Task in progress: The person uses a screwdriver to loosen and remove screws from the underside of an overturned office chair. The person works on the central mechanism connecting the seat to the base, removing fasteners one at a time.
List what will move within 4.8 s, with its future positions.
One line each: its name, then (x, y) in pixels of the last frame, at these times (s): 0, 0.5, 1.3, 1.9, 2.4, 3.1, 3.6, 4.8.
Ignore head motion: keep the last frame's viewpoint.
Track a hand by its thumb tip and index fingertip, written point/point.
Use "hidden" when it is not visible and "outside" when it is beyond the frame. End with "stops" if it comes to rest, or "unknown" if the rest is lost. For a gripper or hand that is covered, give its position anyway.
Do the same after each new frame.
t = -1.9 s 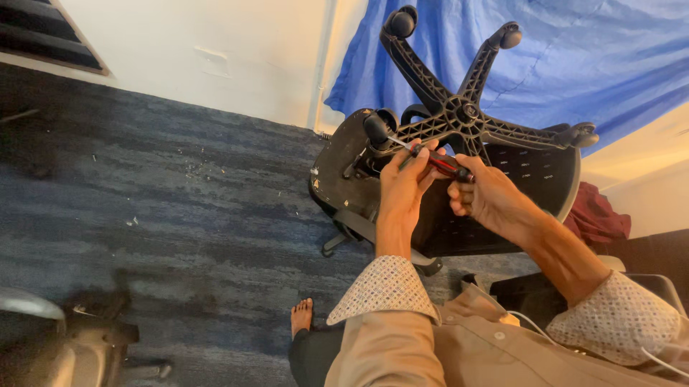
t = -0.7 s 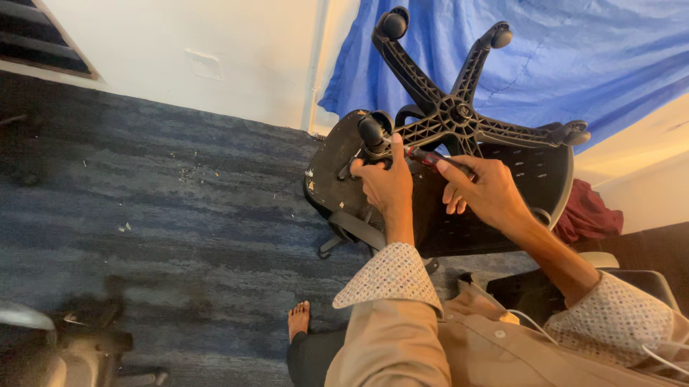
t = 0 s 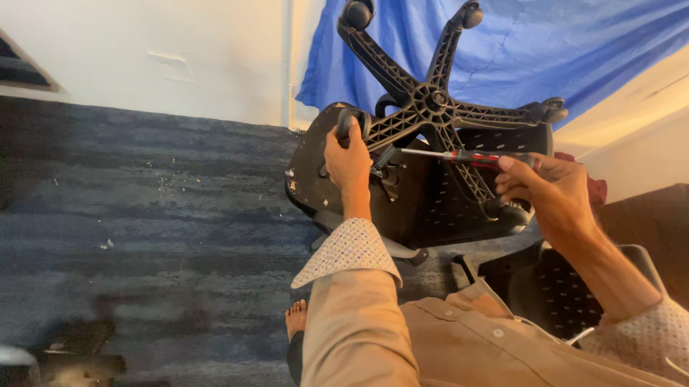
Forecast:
red and black screwdriver: (469, 158) (503, 180) (494, 202) (439, 222) (433, 213) (495, 150) (457, 143) (442, 150)
left hand: (354, 117)/(347, 124) (448, 191)/(434, 196) (397, 180)/(401, 196) (355, 148)/(353, 152) (403, 191)/(371, 167) (434, 233)/(427, 204) (439, 191)/(416, 183) (453, 157)/(442, 147)
right hand: (507, 161)/(502, 166) (521, 159)/(500, 171) (513, 188)/(507, 184) (461, 205)/(457, 207) (451, 202)/(450, 200) (536, 126)/(513, 135) (477, 121)/(466, 127) (445, 139)/(450, 116)

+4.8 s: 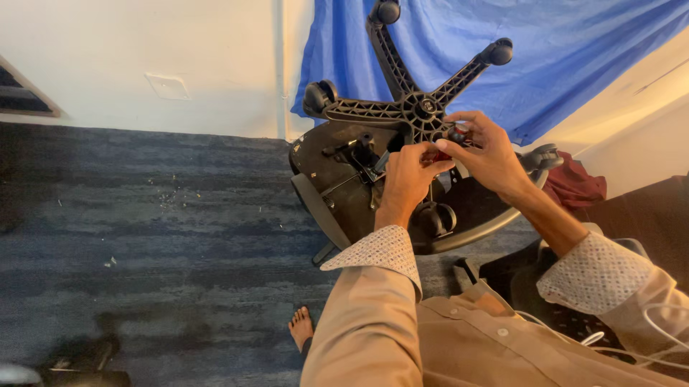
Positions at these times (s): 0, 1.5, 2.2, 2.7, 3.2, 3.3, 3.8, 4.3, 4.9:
red and black screwdriver: (440, 154) (454, 154) (465, 157) (476, 160) (463, 161) (464, 160) (476, 160) (480, 164) (484, 164)
left hand: (451, 160)/(440, 151) (464, 162)/(454, 161) (474, 165)/(467, 156) (484, 169)/(469, 160) (480, 169)/(460, 163) (478, 166)/(463, 161) (487, 168)/(468, 161) (492, 173)/(481, 152) (491, 175)/(481, 165)
right hand: (442, 144)/(446, 121) (466, 158)/(462, 128) (472, 159)/(475, 133) (471, 161)/(482, 146) (458, 151)/(478, 135) (460, 151)/(479, 135) (477, 156)/(488, 135) (484, 166)/(485, 136) (489, 165)/(488, 138)

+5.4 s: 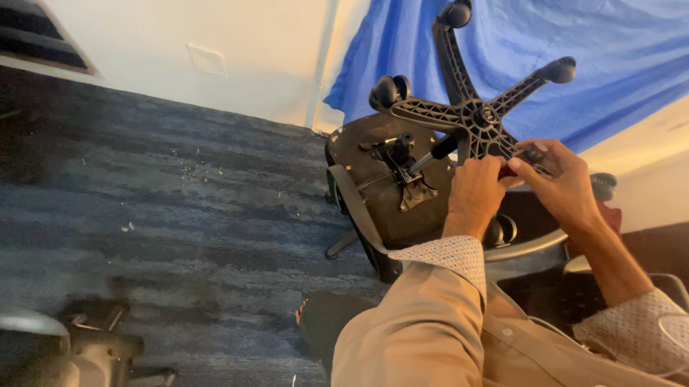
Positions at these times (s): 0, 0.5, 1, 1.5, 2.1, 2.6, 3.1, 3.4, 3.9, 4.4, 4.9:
left hand: (524, 178)/(503, 168) (520, 176)/(500, 171) (526, 183)/(502, 177) (524, 187)/(506, 172) (519, 188)/(505, 172) (517, 177)/(509, 164) (516, 181)/(500, 169) (515, 189)/(502, 170) (509, 185)/(503, 174) (516, 189)/(505, 172) (522, 195)/(502, 177)
right hand: (515, 162)/(519, 144) (505, 160)/(519, 152) (513, 165)/(532, 157) (522, 164)/(526, 144) (527, 166)/(531, 145) (520, 161)/(531, 142) (505, 162)/(519, 157) (525, 171)/(522, 147) (522, 170)/(522, 142) (512, 164)/(520, 149) (508, 169)/(518, 164)

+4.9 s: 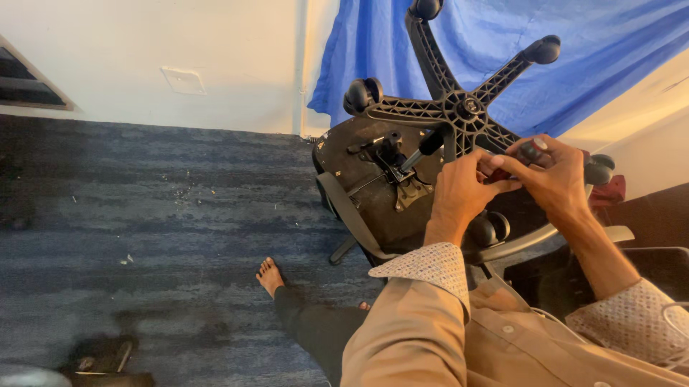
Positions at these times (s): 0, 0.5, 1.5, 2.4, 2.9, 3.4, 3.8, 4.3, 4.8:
left hand: (518, 184)/(495, 166) (516, 179)/(494, 159) (505, 173)/(495, 161) (505, 184)/(489, 162) (500, 178)/(488, 162) (505, 177)/(493, 166) (511, 185)/(486, 172) stops
right hand: (501, 158)/(511, 150) (510, 161)/(515, 130) (515, 144)/(512, 130) (508, 166)/(505, 140) (517, 165)/(511, 131) (507, 159)/(507, 136) (496, 165)/(507, 148) (508, 166)/(513, 137) (509, 166)/(508, 140)

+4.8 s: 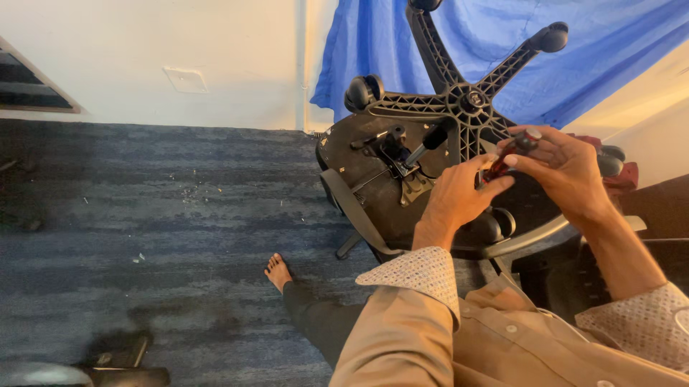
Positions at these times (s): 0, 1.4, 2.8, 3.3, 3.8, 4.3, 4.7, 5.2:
left hand: (512, 180)/(494, 158) (513, 172)/(493, 159) (507, 165)/(496, 153) (512, 167)/(497, 157) (513, 167)/(491, 154) (518, 171)/(488, 158) (505, 165)/(494, 153) (505, 165)/(495, 154)
right hand: (513, 160)/(511, 132) (501, 153)/(514, 139) (515, 151)/(511, 124) (496, 147)/(508, 133) (497, 148)/(509, 135) (501, 148)/(510, 134) (517, 152)/(506, 122) (509, 151)/(501, 127)

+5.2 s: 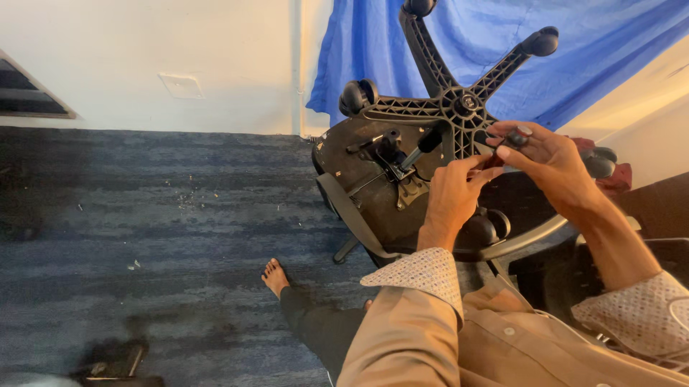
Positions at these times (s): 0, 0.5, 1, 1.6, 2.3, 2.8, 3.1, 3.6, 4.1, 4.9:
red and black screwdriver: (496, 157) (496, 161) (495, 165) (494, 164) (494, 158) (494, 162) (497, 157) (509, 139) (501, 148) (494, 158)
left hand: (502, 167)/(492, 156) (508, 172)/(490, 160) (511, 176)/(487, 162) (512, 174)/(487, 160) (506, 166)/(488, 157) (509, 173)/(484, 164) (499, 173)/(488, 161) (522, 154)/(511, 143) (504, 162)/(494, 155) (511, 170)/(490, 153)
right hand: (505, 153)/(497, 130) (497, 153)/(509, 146) (495, 154)/(508, 141) (495, 153)/(505, 139) (493, 146)/(506, 137) (494, 151)/(509, 137) (508, 158)/(501, 129) (520, 132)/(522, 111) (516, 144)/(507, 111) (503, 144)/(507, 127)

